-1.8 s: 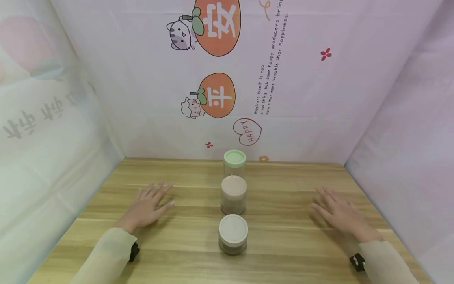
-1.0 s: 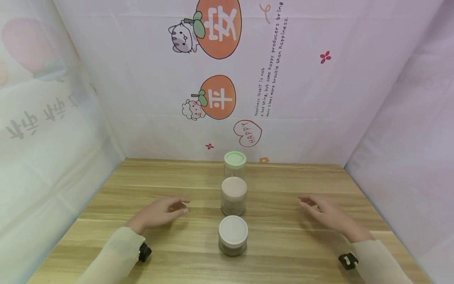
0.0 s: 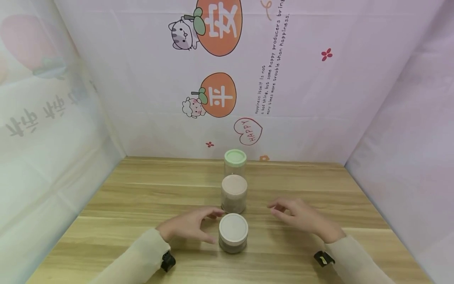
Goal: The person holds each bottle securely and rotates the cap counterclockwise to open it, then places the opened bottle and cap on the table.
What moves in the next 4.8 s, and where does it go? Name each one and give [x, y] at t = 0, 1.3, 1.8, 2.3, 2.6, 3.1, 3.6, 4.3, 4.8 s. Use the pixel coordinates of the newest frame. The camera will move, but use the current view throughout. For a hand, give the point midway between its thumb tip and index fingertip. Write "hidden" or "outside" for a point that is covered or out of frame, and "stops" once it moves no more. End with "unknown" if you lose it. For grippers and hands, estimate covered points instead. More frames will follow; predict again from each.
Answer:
left hand: [225, 226] [239, 233] stops
right hand: [274, 209] [237, 226] [231, 228] [230, 229] [235, 232] [228, 233] [230, 230] [236, 235] [232, 231]

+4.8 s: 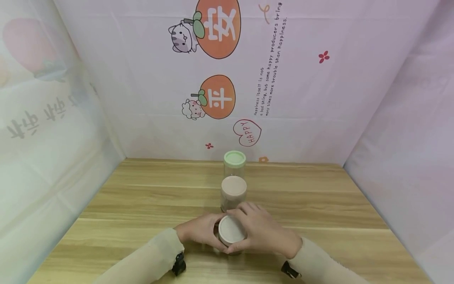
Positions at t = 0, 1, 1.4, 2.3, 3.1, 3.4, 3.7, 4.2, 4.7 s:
off-white jar lid: [232, 230] [233, 231] [232, 231] [232, 228] [235, 225] [237, 223] [242, 222] [257, 221] [262, 232]
right hand: [232, 231] [236, 233] [229, 232] [231, 227] [235, 221] [237, 220] [243, 220] [261, 219] [266, 232]

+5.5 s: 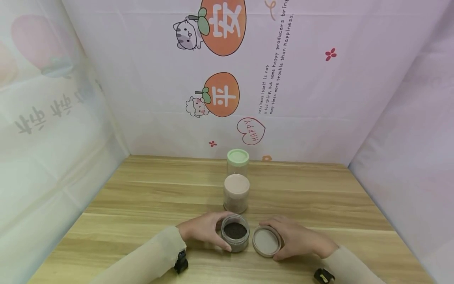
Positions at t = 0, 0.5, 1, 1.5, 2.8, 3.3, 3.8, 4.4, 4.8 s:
left hand: [241, 233] [241, 233] [233, 227] [225, 200] [242, 190] stops
right hand: [271, 242] [271, 240] [271, 236] [271, 234] [265, 206] [249, 187] [237, 183] stops

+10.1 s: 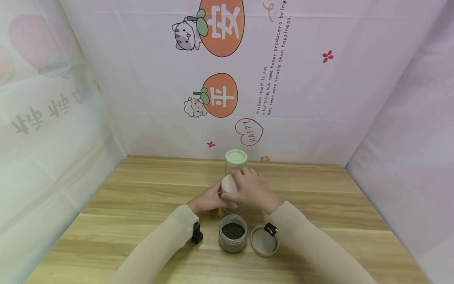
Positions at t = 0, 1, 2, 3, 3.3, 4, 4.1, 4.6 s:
pinkish-beige jar lid: [233, 185] [232, 185] [233, 181] [245, 174] [253, 176] [267, 189] [267, 190] [264, 197]
right hand: [230, 183] [228, 184] [230, 179] [244, 172] [252, 175] [267, 188] [267, 189] [268, 195]

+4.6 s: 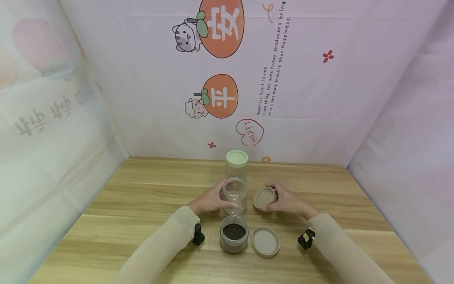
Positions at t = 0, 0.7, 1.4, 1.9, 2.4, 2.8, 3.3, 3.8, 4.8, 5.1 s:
left hand: [241, 192] [240, 191] [240, 191] [239, 190] [227, 170] [232, 165] [238, 164] [241, 163] stops
right hand: [269, 196] [272, 201] [272, 202] [273, 198] [274, 196] [276, 195] [277, 194] [274, 188] [240, 154] [238, 158]

